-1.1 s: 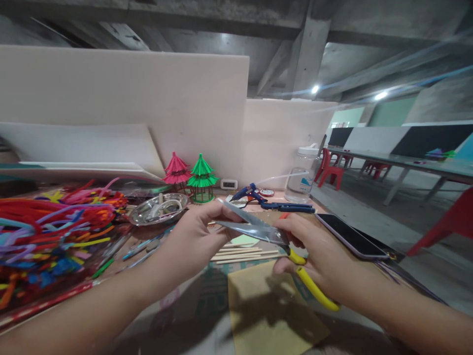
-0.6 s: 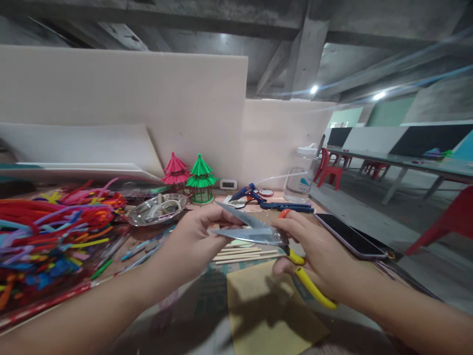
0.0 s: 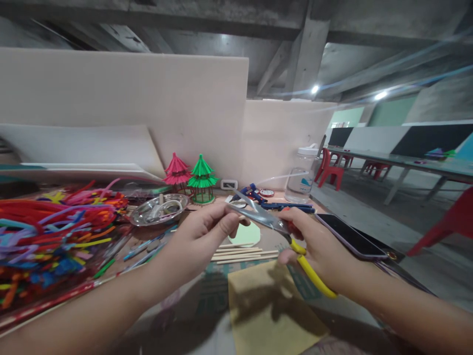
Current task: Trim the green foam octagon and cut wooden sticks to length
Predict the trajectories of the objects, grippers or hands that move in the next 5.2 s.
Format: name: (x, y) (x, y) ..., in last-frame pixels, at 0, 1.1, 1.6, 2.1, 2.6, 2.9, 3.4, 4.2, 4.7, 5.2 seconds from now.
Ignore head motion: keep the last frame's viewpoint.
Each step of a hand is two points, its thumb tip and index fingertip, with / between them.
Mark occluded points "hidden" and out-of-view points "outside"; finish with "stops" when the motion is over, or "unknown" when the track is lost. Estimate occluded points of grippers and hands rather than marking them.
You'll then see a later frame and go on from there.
scissors with yellow and red handles: (281, 228) (281, 241) (285, 223) (279, 237) (279, 238) (280, 238) (276, 235) (278, 239) (288, 218) (277, 234)
short wooden stick: (238, 207) hidden (240, 214) (244, 220) hidden hidden hidden hidden (244, 219) (245, 214)
left hand: (240, 215)/(243, 228) (246, 233)/(262, 228) (237, 211)/(241, 227) (238, 222)/(243, 230) (235, 227)/(244, 235) (237, 226)/(246, 233) (236, 224)/(238, 236) (239, 237)/(249, 242) (244, 221)/(248, 226) (245, 225)/(249, 225)
right hand: (271, 254)/(271, 221) (271, 269)/(269, 234) (275, 247)/(271, 218) (268, 264)/(268, 234) (271, 265)/(267, 229) (270, 266)/(265, 229) (269, 258)/(265, 226) (269, 266)/(270, 232) (274, 242)/(274, 220) (267, 261)/(269, 233)

